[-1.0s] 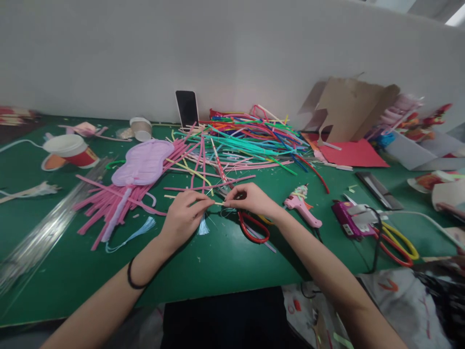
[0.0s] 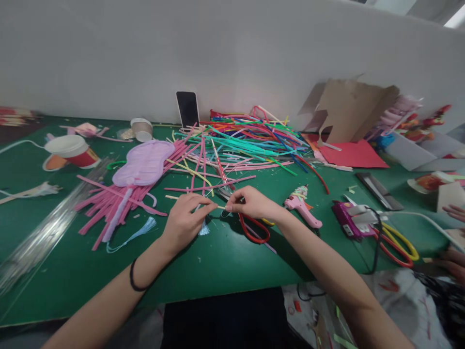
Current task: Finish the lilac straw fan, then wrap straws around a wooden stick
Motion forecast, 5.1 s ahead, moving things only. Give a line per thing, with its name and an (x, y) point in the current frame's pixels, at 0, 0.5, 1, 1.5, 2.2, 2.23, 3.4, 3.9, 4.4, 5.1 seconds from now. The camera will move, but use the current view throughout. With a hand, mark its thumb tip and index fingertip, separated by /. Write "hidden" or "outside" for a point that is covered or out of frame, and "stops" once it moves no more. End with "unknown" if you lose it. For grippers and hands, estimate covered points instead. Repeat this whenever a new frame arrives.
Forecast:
right hand: (226, 210)/(227, 212) (226, 208)/(227, 211) (226, 209)/(227, 211) (226, 209)/(228, 211) (225, 208)/(226, 211) (225, 208)/(226, 211) (224, 201)/(218, 201) (220, 204)/(223, 208) (224, 191)/(220, 206) (221, 206)/(224, 208)

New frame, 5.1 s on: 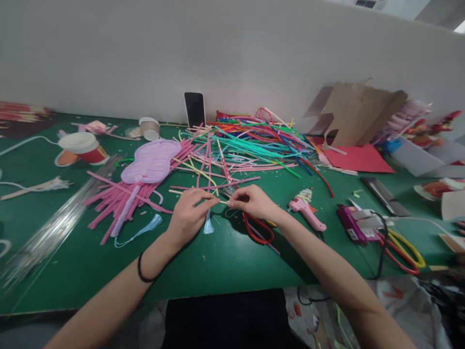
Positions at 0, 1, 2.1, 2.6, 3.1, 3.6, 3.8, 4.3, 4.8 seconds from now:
wooden stick: (198, 197) (233, 214) (233, 220) (232, 216) (228, 210) (230, 212) (231, 210) (227, 213) (223, 212)
wooden stick: hidden (248, 144) (258, 145) (259, 145) (253, 136) (261, 143) (265, 137) (237, 175) (241, 171)
left hand: (210, 203)/(221, 202) (245, 193)/(241, 195) (245, 199)/(245, 199) (243, 199)/(244, 198) (238, 195)/(238, 193) (241, 199)/(239, 196) (241, 198)/(238, 197) (236, 192)/(232, 192) (235, 189)/(231, 189)
right hand: (226, 206)/(228, 208) (245, 169)/(235, 170) (249, 174)/(242, 176) (248, 176)/(243, 177) (247, 180)/(241, 168) (246, 176)/(242, 177) (243, 179)/(238, 176) (243, 174)/(240, 172) (244, 172)/(237, 170)

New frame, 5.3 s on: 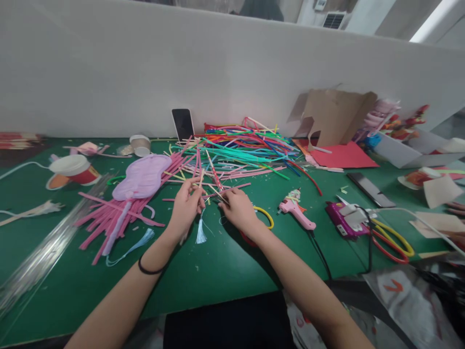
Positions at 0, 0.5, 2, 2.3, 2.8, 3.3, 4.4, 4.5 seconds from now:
wooden stick: (225, 200) (232, 191) (229, 191) (229, 191) (231, 191) (237, 181) stops
left hand: (205, 189)/(203, 181) (208, 189)/(212, 192) (204, 188)/(204, 192) (204, 193)/(205, 193) (209, 199)/(210, 201) (217, 196)/(210, 206) (221, 200)/(214, 208) (222, 200)/(215, 208)
right hand: (221, 205)/(221, 200) (231, 184)/(227, 188) (242, 176)/(241, 186) (245, 176)/(241, 186) (232, 182)/(233, 189) (225, 184)/(222, 188) (234, 179)/(230, 188) (234, 179)/(230, 188)

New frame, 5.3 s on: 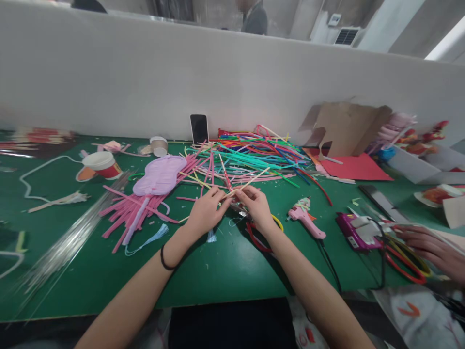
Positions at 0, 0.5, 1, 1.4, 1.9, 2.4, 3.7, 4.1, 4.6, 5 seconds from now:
wooden stick: (250, 181) (251, 182) (259, 180) (258, 182) (257, 181) (257, 180) (236, 181) (242, 171) (248, 193) (244, 199)
left hand: (230, 200)/(227, 204) (228, 201)/(229, 204) (228, 198)/(232, 194) (229, 199)/(231, 199) (231, 201)/(234, 194) (228, 198)/(225, 208) (229, 199)/(224, 206) (231, 200)/(218, 211) (225, 195)/(218, 206) (226, 196)/(226, 199)
right hand: (236, 191)/(235, 192) (235, 191)/(234, 197) (242, 188)/(243, 186) (238, 192)/(240, 190) (236, 192)/(236, 197) (232, 197)/(230, 197) (237, 191)/(235, 204) (235, 192)/(233, 198) (249, 184)/(246, 185) (238, 195)/(236, 201)

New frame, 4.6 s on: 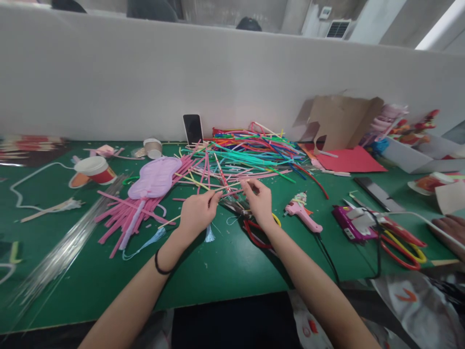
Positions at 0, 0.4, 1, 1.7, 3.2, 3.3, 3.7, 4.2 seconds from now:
wooden stick: (194, 208) (194, 210) (199, 212) (208, 205) stops
wooden stick: (243, 191) (239, 197) (253, 201) stops
pink hot glue gun: (302, 212) (302, 212) (297, 206) (288, 175) (255, 200) (257, 200) (255, 200) (259, 199)
left hand: (220, 194)/(214, 205) (221, 195)/(221, 198) (226, 202)/(228, 203) (222, 199)/(223, 195) stops
right hand: (244, 181)/(241, 184) (234, 193)/(232, 200) (282, 198)/(287, 204) (291, 179)/(275, 179) (248, 209)/(248, 210) stops

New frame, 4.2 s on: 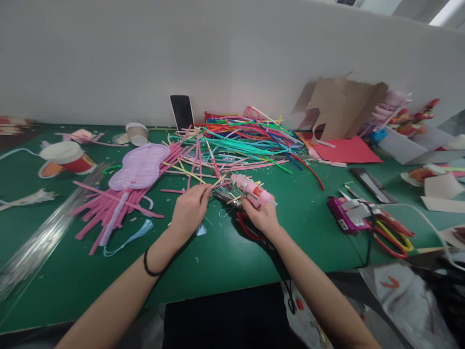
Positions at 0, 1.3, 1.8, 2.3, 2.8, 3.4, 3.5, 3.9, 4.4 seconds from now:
pink hot glue gun: (253, 191) (250, 193) (251, 195) (257, 192) (257, 193) (251, 196) (253, 195) (265, 185) (293, 195)
right hand: (241, 200)/(243, 202) (241, 203)/(241, 202) (242, 203)/(241, 203) (247, 202)/(251, 205) (246, 202)/(247, 203) (244, 204)/(242, 203) (245, 202)/(243, 201) (267, 193)/(273, 185) (266, 192)/(261, 187)

